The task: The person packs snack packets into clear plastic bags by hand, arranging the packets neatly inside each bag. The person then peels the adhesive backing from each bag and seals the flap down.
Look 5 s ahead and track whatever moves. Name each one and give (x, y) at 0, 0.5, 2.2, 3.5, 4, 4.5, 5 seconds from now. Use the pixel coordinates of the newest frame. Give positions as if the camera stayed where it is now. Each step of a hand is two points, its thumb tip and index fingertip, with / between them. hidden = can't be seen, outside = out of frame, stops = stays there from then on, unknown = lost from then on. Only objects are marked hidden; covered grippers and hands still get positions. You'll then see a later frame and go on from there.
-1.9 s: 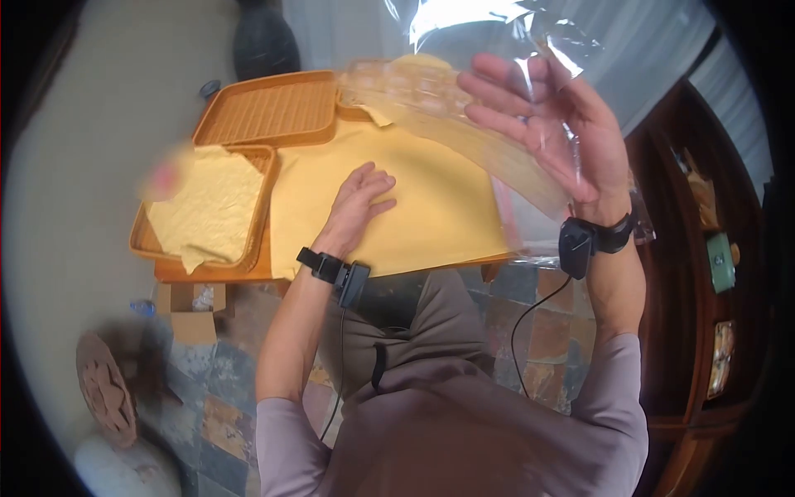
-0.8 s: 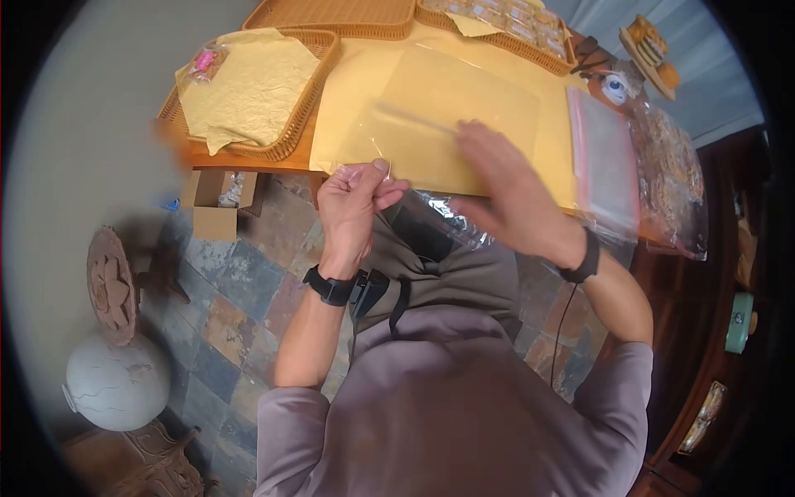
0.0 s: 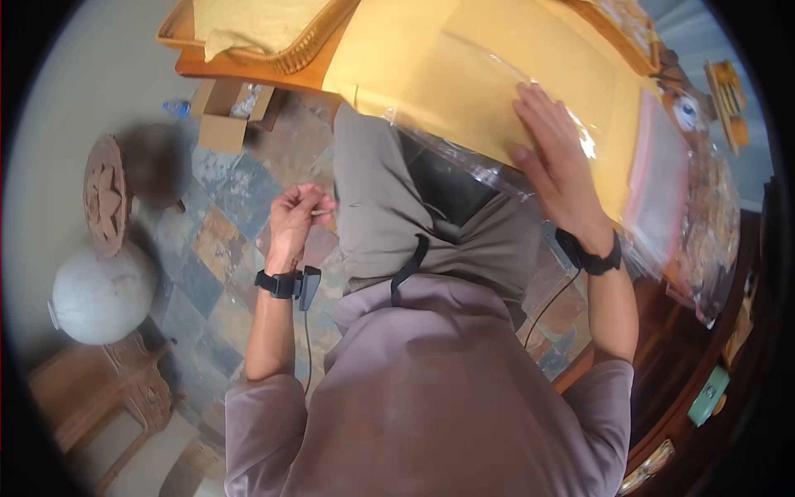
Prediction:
clear plastic bag: (491, 99) (502, 131) (494, 86) stops
left hand: (321, 191)/(326, 194) (370, 315)/(374, 320) (286, 224)/(290, 226) (398, 57)/(395, 36) (400, 55)/(395, 41) stops
right hand: (514, 154)/(517, 105) (509, 158)/(519, 100) (503, 133)/(511, 91) (624, 185)/(650, 94) (616, 22)/(625, 26) (619, 26)/(636, 33) (638, 36)/(650, 41)

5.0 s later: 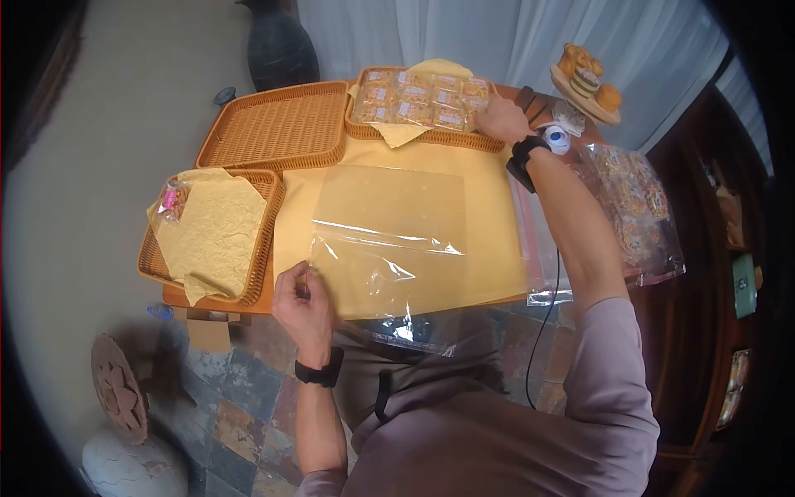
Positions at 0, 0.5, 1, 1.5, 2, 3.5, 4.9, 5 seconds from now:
clear plastic bag: (389, 251) (389, 251) (389, 251) (389, 251) (409, 247) (382, 249) (365, 243) (365, 242)
yellow snack packet: (478, 114) (482, 117) (478, 116) (494, 108) (390, 394) (417, 200) (411, 165) (411, 165)
left hand: (311, 273)/(305, 266) (309, 274)/(304, 267) (310, 274)/(303, 268) (320, 289)/(307, 271) (341, 276)/(333, 266) (377, 323)/(377, 305) (361, 320)/(365, 303) (365, 319)/(369, 303)
right hand: (479, 120)/(493, 111) (487, 111)/(498, 107) (476, 119)/(483, 113) (501, 105)/(506, 85) (430, 405)/(406, 407) (401, 284)/(410, 236) (351, 265)/(362, 207) (348, 261)/(357, 203)

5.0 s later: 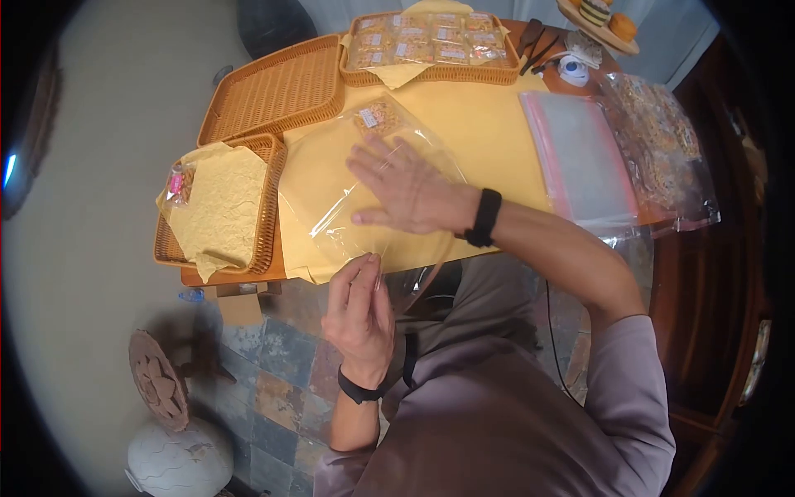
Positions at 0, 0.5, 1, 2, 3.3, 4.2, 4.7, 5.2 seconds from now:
clear plastic bag: (376, 193) (391, 185) (402, 193) (402, 193) (402, 193) (402, 193) (395, 195) (394, 199)
yellow snack packet: (451, 53) (451, 53) (451, 53) (451, 53) (461, 51) (389, 58) (432, 319) (403, 220)
left hand: (375, 275)/(376, 257) (357, 252)/(356, 234) (375, 288)/(320, 247) (434, 73)/(415, 56) (474, 56)/(450, 54) (375, 54)/(382, 60) (429, 328)/(416, 289) (426, 246)/(378, 219)
right hand: (356, 214)/(360, 152) (377, 249)/(380, 185) unknown

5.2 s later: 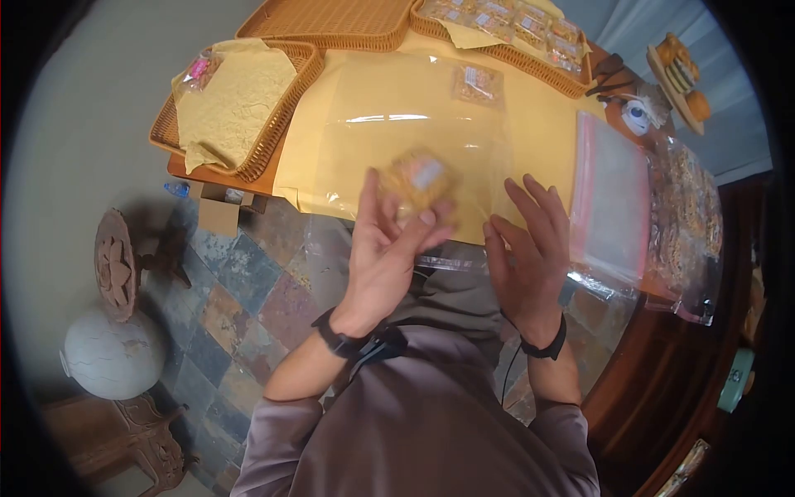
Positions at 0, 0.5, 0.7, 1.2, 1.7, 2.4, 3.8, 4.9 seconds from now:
clear plastic bag: (416, 155) (428, 154) (426, 151) (407, 152) (413, 155) (399, 169) (409, 177) (409, 177)
yellow snack packet: (420, 178) (386, 106) (408, 93) (421, 86) (426, 77) (421, 90) stops
left hand: (435, 214)/(393, 167) (433, 161)/(389, 130) (448, 158)/(411, 116) (431, 149)/(405, 97) (428, 134)/(405, 80) (425, 205)/(407, 148) (372, 65)/(347, 38) (511, 19)/(499, 6)
right hand: (493, 230)/(498, 221) (467, 249)/(475, 244) (457, 261)/(463, 254) (452, 232)/(478, 188) (436, 233)/(467, 187) (472, 159)/(518, 113) (479, 196)/(521, 132) (478, 204)/(514, 138)

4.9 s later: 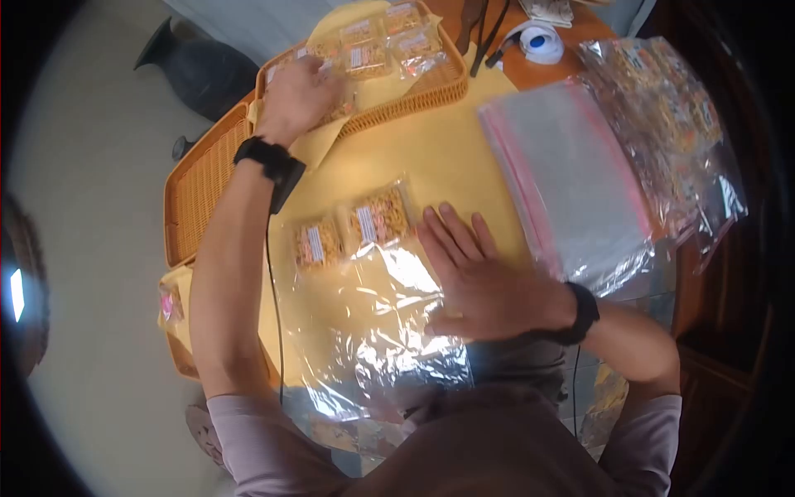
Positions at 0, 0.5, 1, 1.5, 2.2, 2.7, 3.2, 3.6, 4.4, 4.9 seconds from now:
yellow snack packet: (364, 58) (373, 55) (345, 46) (251, 347) (372, 438) (372, 434) (366, 436) (366, 440) (361, 436) (367, 432)
left hand: (338, 78)/(320, 69) (371, 72)/(363, 44) (342, 73)/(318, 29) (286, 372)/(226, 327) (387, 458)/(365, 419) (375, 444)/(358, 412) (381, 445)/(349, 419) (378, 446)/(350, 422) (373, 444)/(348, 417) (377, 439)/(352, 412)
right hand: (433, 320)/(428, 226) (512, 340)/(533, 254) (669, 389)/(691, 422) (620, 427)/(638, 425) (592, 468)/(601, 462) (603, 454)/(598, 458) (488, 334)/(469, 328) (481, 360)/(460, 351) (474, 415)/(464, 362) (485, 416)/(489, 368)

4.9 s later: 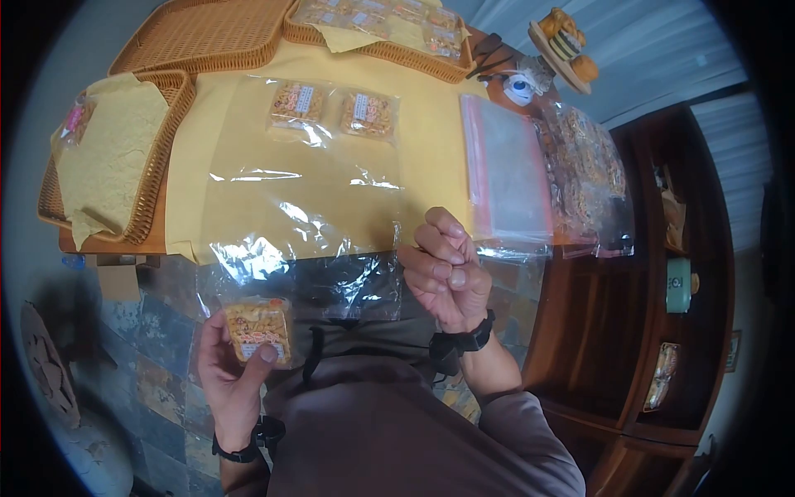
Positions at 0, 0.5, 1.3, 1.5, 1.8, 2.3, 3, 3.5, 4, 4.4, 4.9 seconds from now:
clear plastic bag: (308, 193) (308, 193) (308, 193) (295, 206) (298, 203) (303, 191) (316, 187) stops
yellow snack packet: (258, 332) (265, 326) (270, 329) (269, 331) (317, 318) (369, 180) (375, 149) stops
left hand: (270, 345)/(239, 305) (278, 342)/(247, 302) (277, 345)/(243, 307) (276, 347)/(241, 310) (313, 333)/(277, 281) (357, 216)/(343, 185) (327, 337)/(340, 311) (357, 310)/(353, 275) (355, 304)/(347, 283) (373, 292)/(377, 281) (373, 295)/(377, 280)
right hand: (454, 283)/(459, 233) (450, 273)/(449, 221) (343, 301)/(336, 272) (342, 272)/(343, 258) (354, 270)/(359, 257) (368, 271)/(368, 253) (390, 333)/(380, 291) (385, 351)/(361, 329) (384, 331)/(354, 327) (387, 343)/(359, 341) (389, 349)/(362, 344)

